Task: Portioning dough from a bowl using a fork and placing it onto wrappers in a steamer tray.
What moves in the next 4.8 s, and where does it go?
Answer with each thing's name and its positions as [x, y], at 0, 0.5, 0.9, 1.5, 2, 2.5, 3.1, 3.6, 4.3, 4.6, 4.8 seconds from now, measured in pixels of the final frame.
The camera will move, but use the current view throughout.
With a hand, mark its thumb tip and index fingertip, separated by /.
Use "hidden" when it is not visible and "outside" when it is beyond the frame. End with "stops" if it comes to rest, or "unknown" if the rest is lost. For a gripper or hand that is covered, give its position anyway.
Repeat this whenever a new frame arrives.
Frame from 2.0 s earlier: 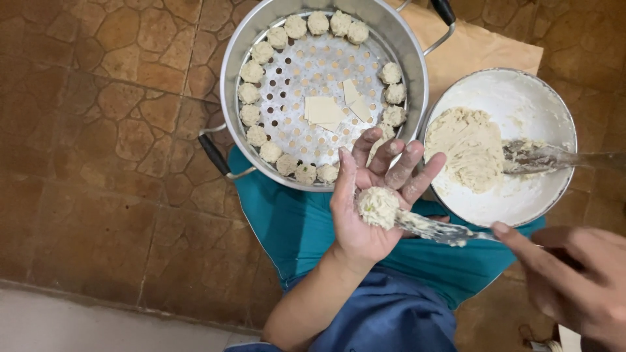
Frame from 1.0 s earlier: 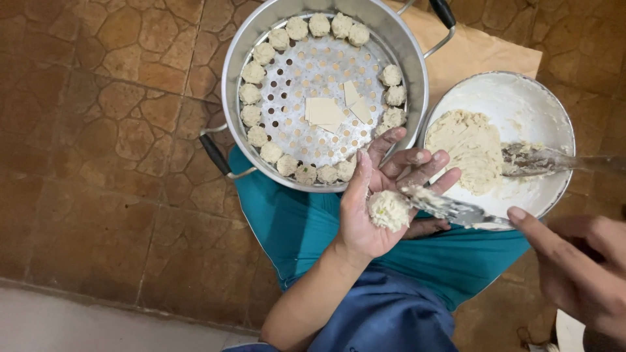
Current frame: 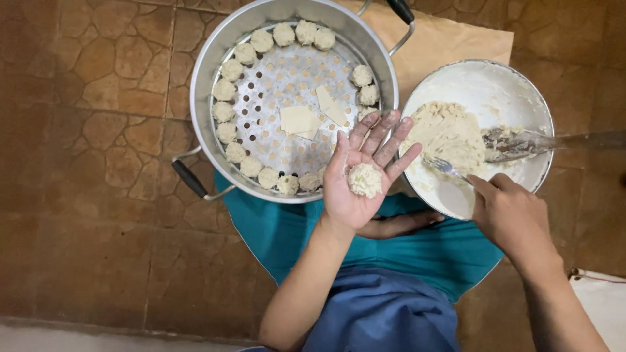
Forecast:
metal fork: [462, 177] [461, 184] [480, 193] stops
round dough dumpling: [365, 180] [379, 179] [384, 181] [378, 170] [386, 117] [378, 97] [358, 78] [344, 65] stops
left hand: [340, 133]/[374, 115] [361, 129]/[403, 115] [365, 131]/[406, 115] [340, 129]/[378, 113] [376, 135]/[375, 104] [369, 113]/[366, 86] [355, 91]/[348, 71] [344, 77]/[334, 58] [340, 85]/[340, 63] [333, 80]/[339, 66] [334, 76]/[341, 70]
right hand: [482, 195]/[475, 175] [469, 192]/[467, 176] [388, 205]/[390, 150] [379, 180]/[366, 144] [389, 132]/[381, 85] [378, 116]/[374, 64] [440, 103]/[450, 36] [504, 155]/[528, 100] [499, 156]/[515, 104] [495, 154]/[511, 106] [494, 152]/[506, 108]

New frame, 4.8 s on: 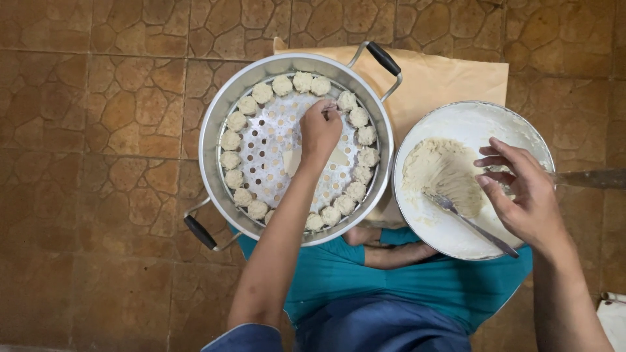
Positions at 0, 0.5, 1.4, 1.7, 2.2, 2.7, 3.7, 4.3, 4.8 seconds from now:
metal fork: [472, 224] [472, 224] hidden hidden hidden hidden [461, 204] [461, 174] [453, 171]
square dumpling wrapper: hidden hidden hidden hidden hidden [296, 164] [389, 173] stops
left hand: [331, 114]/[337, 108] [324, 122]/[340, 111] [276, 153]/[281, 142] [272, 150]/[277, 141] [273, 152]/[280, 145] [277, 144]/[315, 138] [378, 158]/[398, 133] stops
right hand: [481, 183]/[488, 142] [479, 185]/[485, 144] [315, 162]/[310, 150] [308, 160]/[300, 152] [309, 156]/[302, 152] [313, 171]/[324, 172] [470, 218]/[467, 207] [478, 191]/[473, 185] [468, 190]/[469, 182]

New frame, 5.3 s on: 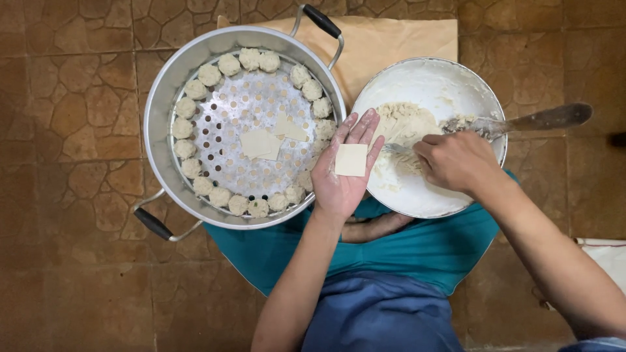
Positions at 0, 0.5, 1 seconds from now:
right hand: [426, 160]/[433, 155] [433, 157]/[437, 157] [421, 158]/[420, 148]

